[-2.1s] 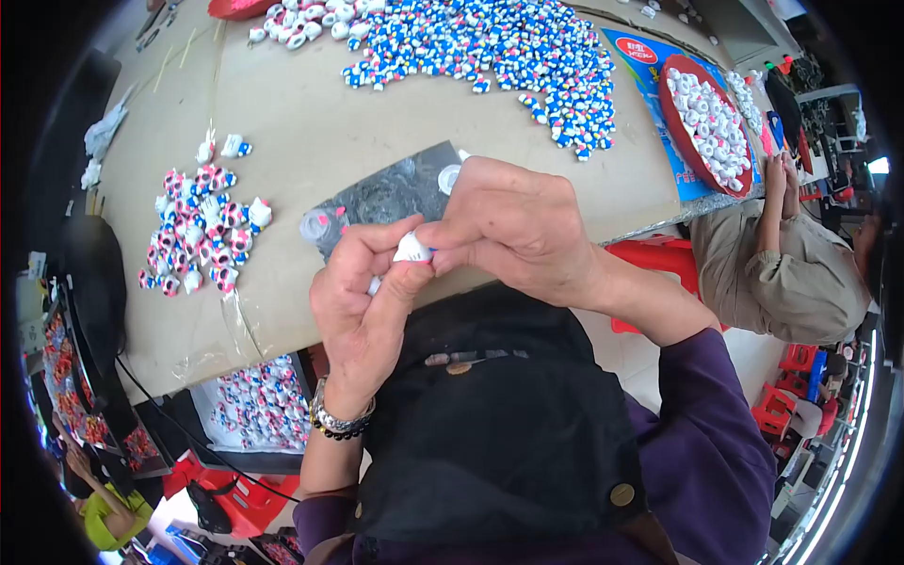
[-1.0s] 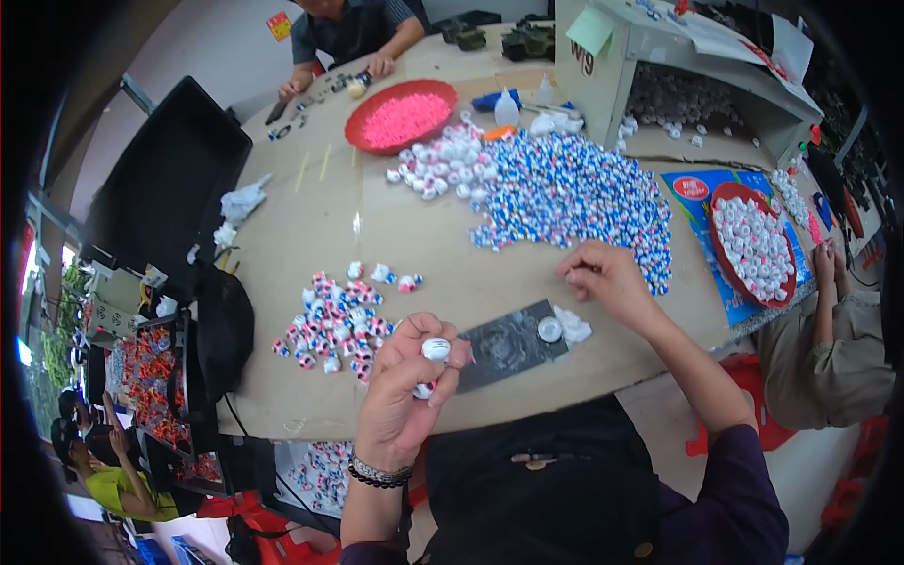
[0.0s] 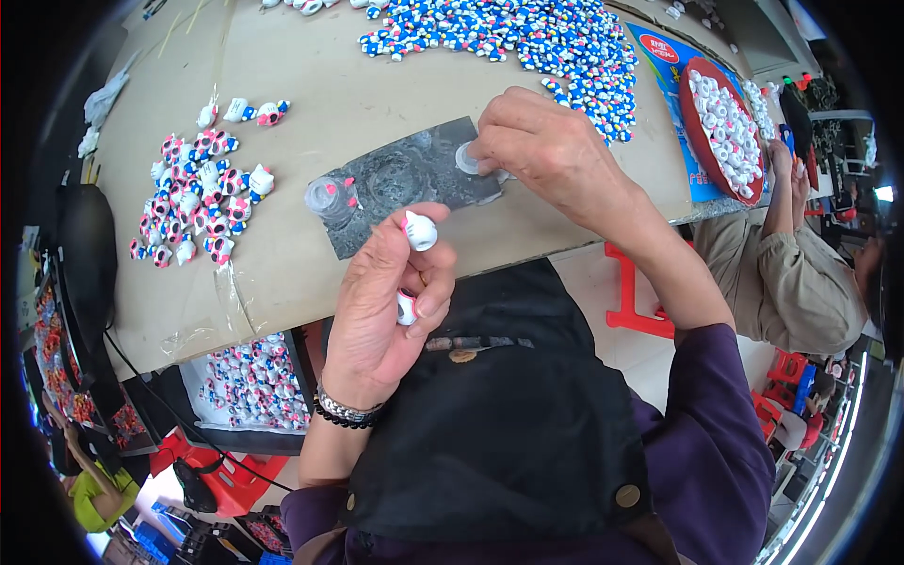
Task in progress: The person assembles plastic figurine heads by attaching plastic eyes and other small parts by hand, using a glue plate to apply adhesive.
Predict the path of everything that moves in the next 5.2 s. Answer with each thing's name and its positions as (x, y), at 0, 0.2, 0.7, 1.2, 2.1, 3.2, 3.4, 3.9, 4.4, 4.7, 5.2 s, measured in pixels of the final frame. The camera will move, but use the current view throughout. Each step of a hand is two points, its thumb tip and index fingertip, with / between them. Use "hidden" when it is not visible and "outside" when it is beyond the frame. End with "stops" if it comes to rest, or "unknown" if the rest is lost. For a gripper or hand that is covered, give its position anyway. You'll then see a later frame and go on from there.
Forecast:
white figurine head with pink glasses: (420, 230) (418, 225) (432, 196) (438, 185) (305, 129) (284, 140) stops
small blue figurine body: (492, 134) (492, 132) (493, 128) (463, 173) (324, 124) (301, 139) stops
white figurine head with pink glasses: (405, 308) (401, 310) (416, 282) (433, 268) hidden (357, 218) (407, 229) (419, 238) (415, 225) (413, 221) (415, 210)
small blue figurine body: hidden hidden hidden hidden (403, 46) (500, 83) (510, 111) (511, 132) (484, 149) (484, 143) (484, 134)
left hand: (375, 219)/(436, 207) (388, 222)/(436, 205) (410, 193)/(441, 179) (438, 187)/(444, 167) (307, 142)/(302, 129) (329, 212)/(348, 160) (376, 238)/(402, 188) (385, 234)/(412, 211) (402, 234)/(421, 194) (397, 219)/(418, 194) (373, 198)/(412, 175)
right hand: (499, 161)/(489, 150) (490, 162)/(498, 160) (503, 120)/(496, 117) (476, 170)/(471, 161) (421, 54)/(413, 37) (494, 98)/(483, 88) (509, 110)/(489, 107) (515, 129)/(491, 116) (496, 145)/(489, 134) (491, 155)/(481, 142) (492, 136)/(492, 129)

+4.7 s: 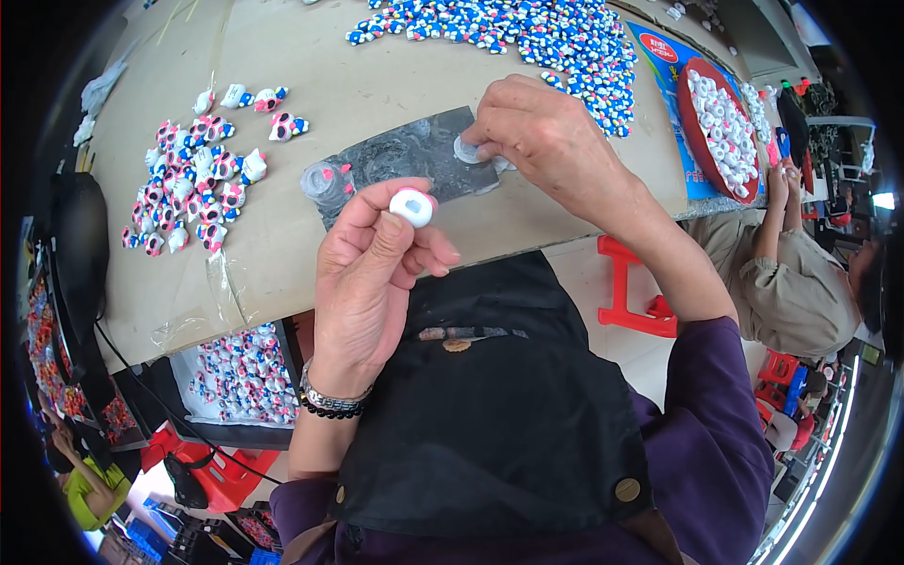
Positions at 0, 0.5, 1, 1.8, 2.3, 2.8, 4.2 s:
white figurine head with pink glasses: (411, 208) (413, 196) (439, 167) (414, 162) (186, 103) hidden hidden
small blue figurine body: (484, 133) (484, 124) (470, 152) (434, 163) hidden hidden hidden
small blue figurine body: hidden hidden hidden hidden hidden (497, 53) (571, 97)
left hand: (395, 205)/(417, 181) (371, 183)/(411, 162) (427, 179)/(430, 143) (414, 181)/(389, 143) (193, 121)/(189, 111) (267, 40)/(238, 6) (309, 21)/(306, 6)
right hand: (490, 146)/(480, 132) (492, 126)/(492, 119) (481, 149)/(474, 139) (440, 174)/(431, 149) (507, 59)/(493, 46) (512, 56)/(504, 45) (577, 82)/(558, 91)

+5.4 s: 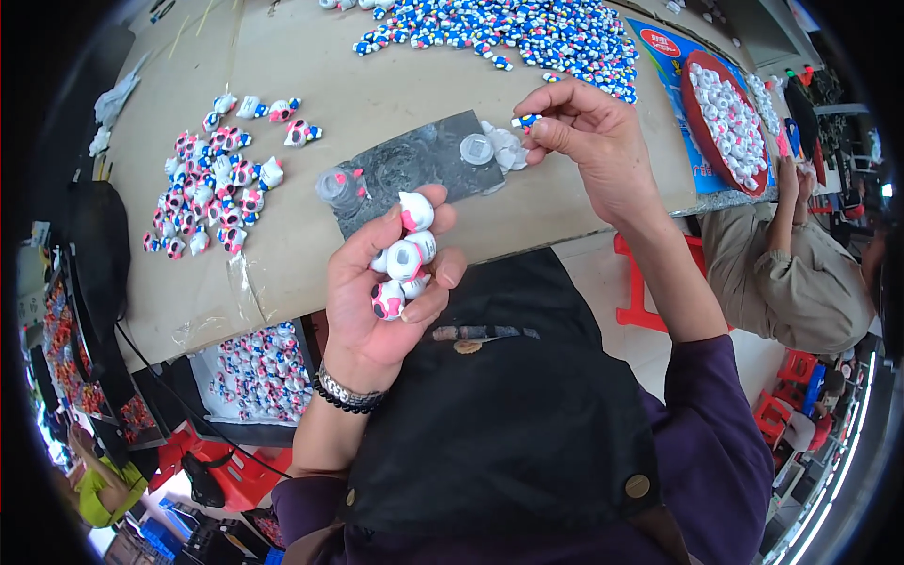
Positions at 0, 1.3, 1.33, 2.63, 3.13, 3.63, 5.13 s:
white figurine head with pink glasses: (415, 212) (436, 211) (436, 207) (419, 182) (243, 138) hidden hidden
small blue figurine body: (527, 121) (490, 125) (488, 124) (444, 175) (254, 137) hidden hidden
small blue figurine body: hidden hidden hidden hidden hidden (502, 95) (487, 129)
white figurine head with pink glasses: (388, 299) (413, 308) (414, 304) hidden hidden (285, 283) (408, 317)
left hand: (392, 209)/(437, 187) (418, 210)/(454, 194) (417, 206)/(454, 189) (429, 188)/(423, 156) (245, 142)/(240, 126) (258, 177)/(303, 164) (422, 218)/(451, 195)
right hand: (532, 125)/(520, 108) (508, 125)/(495, 115) (508, 122)/(495, 111) (455, 181)/(447, 157) (512, 69)/(497, 63) (512, 91)/(500, 84) (508, 122)/(492, 107)

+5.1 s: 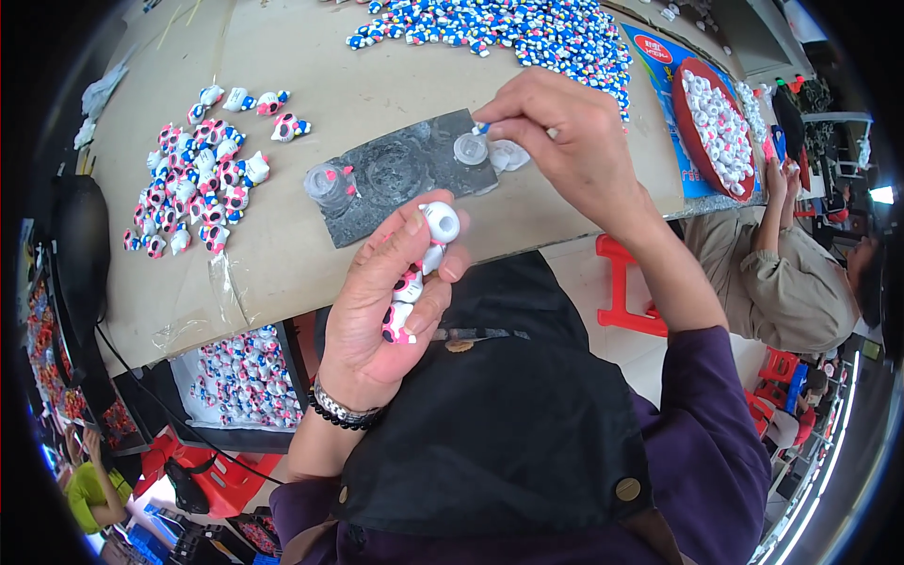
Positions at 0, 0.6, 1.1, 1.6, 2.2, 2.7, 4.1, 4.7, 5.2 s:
white figurine head with pink glasses: (439, 222) (424, 167) (437, 185) (299, 85) (275, 72) stops
small blue figurine body: (482, 129) (462, 158) (456, 187) (321, 91) (290, 73) stops
white figurine head with pink glasses: hidden hidden hidden hidden hidden (406, 182) (439, 158) (444, 169) (328, 92)
small blue figurine body: hidden hidden hidden (470, 33) (491, 67) (477, 142) (468, 144) (460, 176) (395, 132)
white figurine head with pink glasses: hidden hidden hidden hidden hidden (421, 222) (446, 200) hidden hidden
white figurine head with pink glasses: hidden hidden hidden hidden hidden (393, 259) (437, 235) hidden hidden
white figurine head with pink glasses: (398, 322) (427, 275) (436, 280) (317, 232) (208, 188) (377, 295) (440, 266) hidden hidden
left hand: (414, 219)/(444, 196) (409, 171)/(429, 149) (435, 195)/(429, 178) (300, 91)/(292, 83) (213, 80)/(244, 78) (362, 164)/(424, 176) (431, 156)/(447, 136) (453, 183)/(438, 154) (332, 95)/(317, 87)
right hand: (504, 122)/(488, 106) (478, 150)/(474, 148) (464, 186)/(477, 186) (482, 31)/(477, 20) (499, 60)/(485, 56) (492, 138)/(490, 127) (489, 140)/(477, 126) (469, 166)/(477, 163) (473, 61)/(467, 57)

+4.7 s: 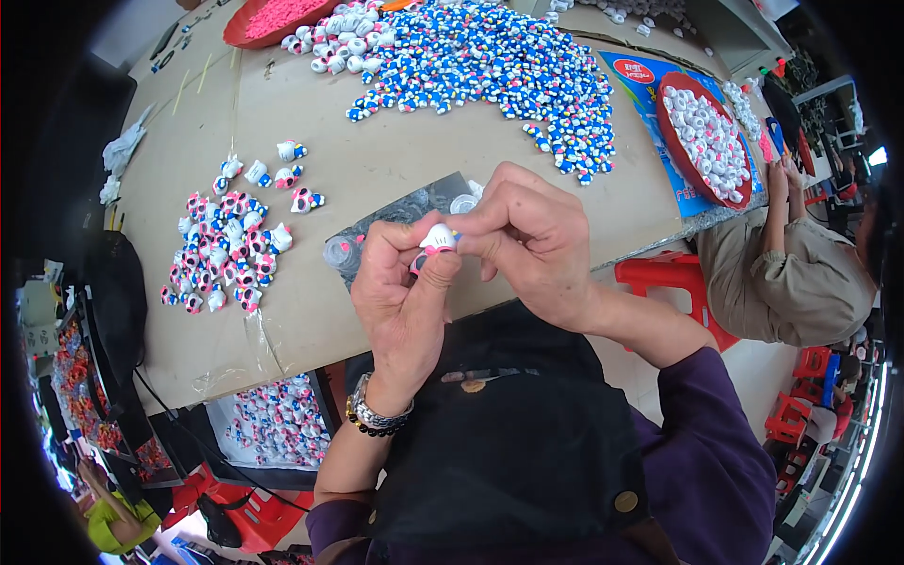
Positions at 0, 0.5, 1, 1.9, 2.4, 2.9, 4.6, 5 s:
white figurine head with pink glasses: (439, 239) (334, 170) (323, 170) stops
small blue figurine body: (458, 239) (395, 205) (337, 175) stops
white figurine head with pink glasses: hidden hidden (296, 215) (405, 277) (414, 291) (432, 236) (284, 262) (286, 266)
small blue figurine body: hidden hidden (470, 130) (470, 173) (469, 200) (476, 195) (298, 258) (299, 261)
white figurine head with pink glasses: hidden hidden (287, 265) (400, 339) (408, 345) (433, 305) hidden (362, 367)
white figurine head with pink glasses: hidden hidden (286, 293) (397, 369) (404, 374) (436, 333) hidden (358, 395)
left hand: (448, 250)/(433, 224) (338, 173)/(323, 165) (306, 216)/(306, 180) (370, 267)/(423, 250) (387, 284)/(421, 273) (417, 237)/(440, 225) (291, 275)/(269, 261) (322, 310)/(360, 296)
right hand: (459, 234)/(465, 231) (461, 122)/(456, 118) (485, 121)/(474, 118) (482, 208)/(475, 197) (483, 195)/(472, 193) (483, 192)/(473, 187) (552, 140)/(537, 125) (560, 132)/(543, 112)

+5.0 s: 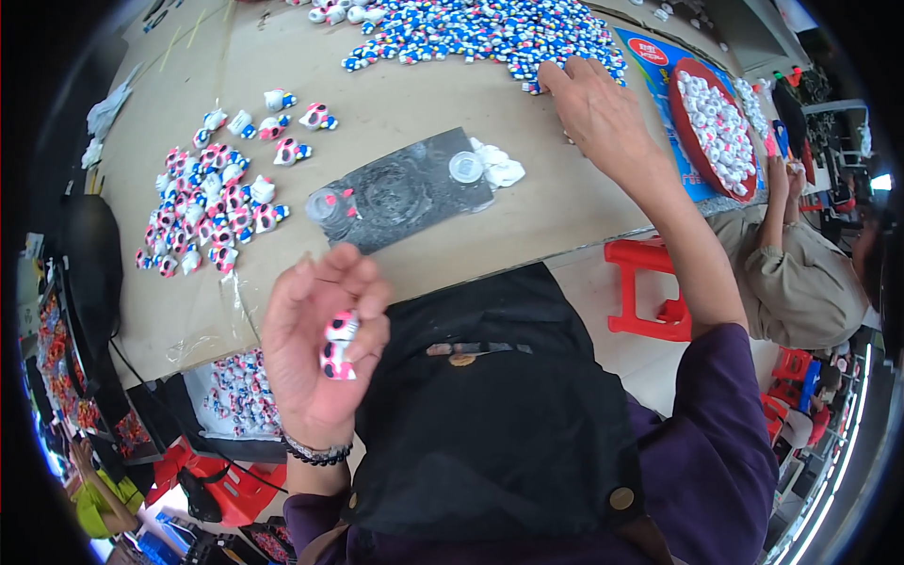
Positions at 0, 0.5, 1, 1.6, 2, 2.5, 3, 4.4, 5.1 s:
white figurine head with pink glasses: (342, 328) (434, 257) (420, 237) (412, 230) (428, 194) (431, 199) (407, 208) (259, 199) (259, 199)
small blue figurine body: hidden (527, 118) (484, 152) (483, 146) (482, 141) (450, 193) (423, 215) (273, 202) (273, 202)
white figurine head with pink glasses: (336, 360) (417, 285) (413, 279) (386, 261) (429, 237) (440, 233) hidden (369, 245) (413, 243)
left hand: (301, 262)/(344, 248) (423, 251)/(446, 228) (393, 230)/(439, 201) (389, 230)/(421, 204) (402, 189)/(442, 177) (417, 194)/(439, 190) (399, 205)/(400, 188) (347, 247)/(380, 210) (387, 235)/(416, 207)
right hand: (571, 96)/(555, 74) (535, 113)/(517, 107) (493, 147)/(483, 138) (488, 161)/(474, 149) (489, 143)/(480, 130) (460, 196)/(454, 181) (451, 200)/(450, 182) (487, 159)/(475, 150) (483, 155)/(474, 148)

